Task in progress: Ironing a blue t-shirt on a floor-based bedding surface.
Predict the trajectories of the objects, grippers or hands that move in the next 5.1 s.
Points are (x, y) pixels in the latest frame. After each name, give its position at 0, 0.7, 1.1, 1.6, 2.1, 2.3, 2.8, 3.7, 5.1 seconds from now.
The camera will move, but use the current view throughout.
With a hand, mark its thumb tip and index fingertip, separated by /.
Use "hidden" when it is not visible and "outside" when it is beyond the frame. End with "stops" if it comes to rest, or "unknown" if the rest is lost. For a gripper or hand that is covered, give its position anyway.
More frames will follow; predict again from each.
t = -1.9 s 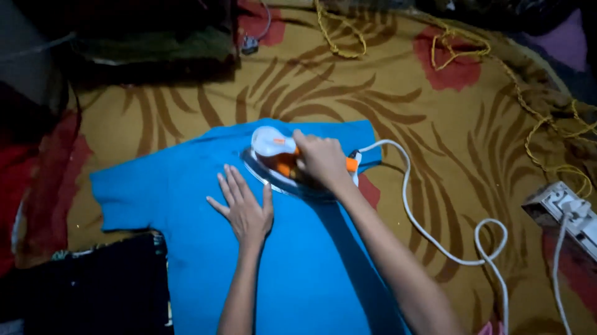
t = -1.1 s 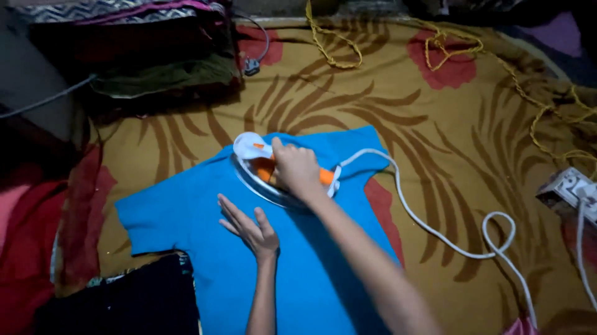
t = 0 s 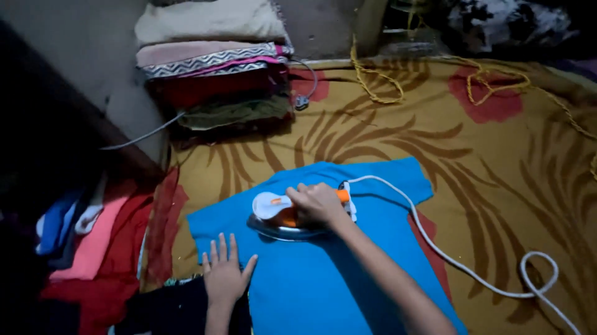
orange and white clothes iron: (297, 213) (282, 226) (273, 219) (264, 213) (256, 213) (255, 212) (240, 221) (237, 220) (343, 294)
left hand: (255, 256)/(230, 233) (254, 265)/(202, 237) (257, 268)/(201, 237) (256, 267)/(200, 236) (254, 268)/(199, 232) (254, 269)/(196, 234) (255, 258)/(189, 243) (256, 263)/(190, 246) (251, 261)/(189, 242)
right hand: (295, 205)/(297, 198) (281, 216)/(281, 209) (272, 209)/(273, 201) (263, 205)/(265, 193) (257, 205)/(256, 193) (257, 197)/(256, 190) (239, 214)/(237, 200) (235, 209)/(235, 200) (351, 299)/(347, 283)

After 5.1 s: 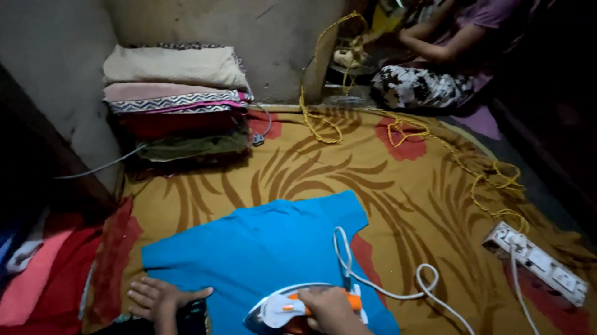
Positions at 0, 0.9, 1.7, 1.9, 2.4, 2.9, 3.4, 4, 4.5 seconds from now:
orange and white clothes iron: (300, 311) (288, 236) (345, 332) (348, 329) (341, 313) (339, 316) (339, 312) outside outside
left hand: (208, 292)/(140, 278) (248, 293)/(223, 274) (241, 294)/(223, 276) (240, 294)/(222, 278) outside/(275, 326) outside outside outside outside
right hand: (308, 314)/(304, 299) (290, 224)/(290, 217) outside/(344, 321) (359, 331)/(351, 311) (343, 304)/(339, 289) (339, 306)/(341, 287) (336, 304)/(337, 285) outside/(353, 328) outside

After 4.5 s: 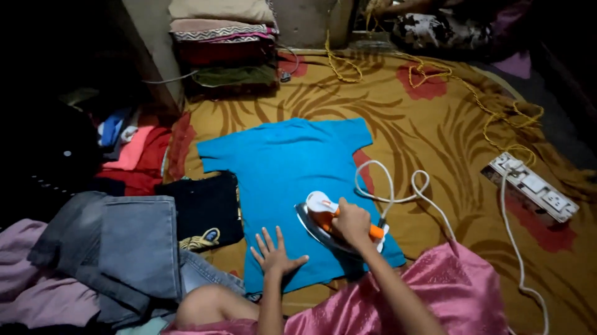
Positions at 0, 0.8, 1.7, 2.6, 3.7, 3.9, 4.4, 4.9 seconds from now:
orange and white clothes iron: (338, 224) (333, 234) (340, 220) (348, 250) (339, 199) (342, 203) (339, 215) (339, 239)
left hand: (308, 259)/(275, 226) (302, 279)/(270, 228) (302, 277)/(271, 225) (301, 278)/(270, 225) (290, 285)/(278, 231) (282, 259)/(282, 228) (282, 257)/(282, 228) (292, 286)/(274, 229)
right hand: (336, 215)/(343, 209) (338, 229)/(338, 219) (343, 213)/(345, 204) (350, 245)/(351, 237) (341, 194)/(341, 184) (341, 201)/(342, 183) (341, 211)/(341, 196) (345, 231)/(339, 220)

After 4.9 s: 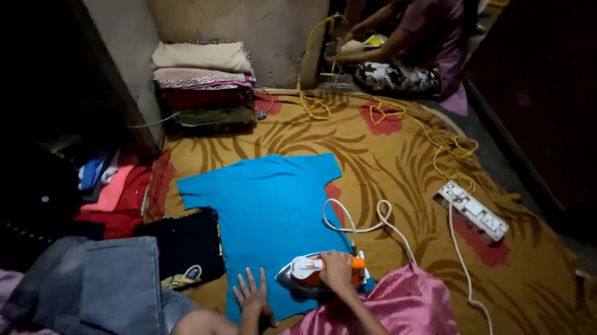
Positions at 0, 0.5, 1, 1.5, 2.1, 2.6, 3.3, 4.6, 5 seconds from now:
orange and white clothes iron: (320, 275) (312, 245) (313, 247) (315, 272) (306, 254) (314, 259) (309, 234) (306, 206) (305, 193)
left hand: (276, 324)/(258, 267) (279, 316)/(260, 271) (292, 308)/(278, 274) (278, 302)/(283, 295) (281, 315)/(278, 297) (299, 315)/(285, 290) (310, 317)/(305, 314) (275, 254)/(257, 239) (272, 252)/(255, 238)
right hand: (325, 267)/(319, 257) (312, 239)/(314, 227) (313, 238)/(313, 231) (318, 267)/(311, 256) (310, 245)/(308, 237) (316, 253)/(314, 245) (309, 228)/(307, 217) (305, 199)/(310, 194) (303, 185)/(311, 183)

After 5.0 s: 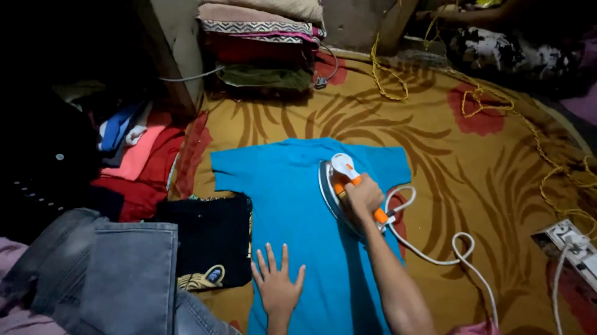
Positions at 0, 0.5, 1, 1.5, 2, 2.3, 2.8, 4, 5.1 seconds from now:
orange and white clothes iron: (350, 195) (351, 189) (339, 192) (345, 177) (334, 169) (332, 168) (324, 165) (324, 167) (318, 176)
left hand: (301, 267)/(282, 245) (302, 268)/(283, 246) (297, 206)/(283, 187) (301, 206)/(289, 187) (300, 205)/(288, 185) (300, 204)/(288, 185) (300, 203)/(286, 185) (300, 205)/(274, 187) (306, 201)/(269, 185)
right hand: (350, 185)/(360, 183) (352, 177)/(360, 171) (344, 186)/(348, 179) (349, 169)/(353, 160) (339, 160)/(344, 152) (333, 157)/(341, 150) (323, 155)/(331, 148) (326, 159)/(331, 152) (323, 169)/(325, 161)

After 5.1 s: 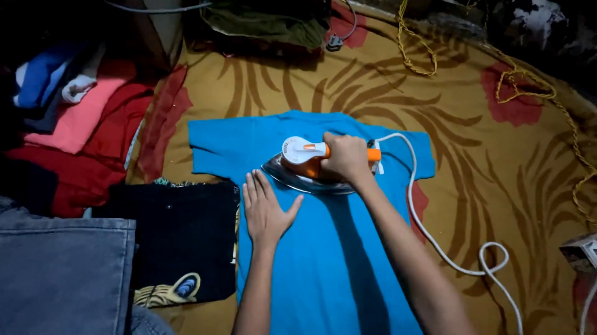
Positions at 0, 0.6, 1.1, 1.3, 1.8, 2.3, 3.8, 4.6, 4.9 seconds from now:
orange and white clothes iron: (318, 165) (320, 168) (315, 171) (315, 175) (311, 176) (312, 187) (338, 215) (360, 243) (360, 260)
left hand: (300, 195)/(256, 171) (280, 191)/(243, 171) (267, 190)/(240, 172) (261, 189)/(245, 172) (260, 193)/(240, 174) (237, 189)/(246, 174) (265, 193)/(259, 176) (285, 198)/(273, 179) (286, 198)/(274, 174)
right hand: (325, 156)/(328, 147) (329, 159)/(333, 149) (322, 163)/(328, 152) (322, 166)/(326, 156) (316, 167)/(321, 159) (316, 181)/(321, 173) (349, 202)/(344, 188) (369, 240)/(380, 232) (375, 261)/(379, 253)

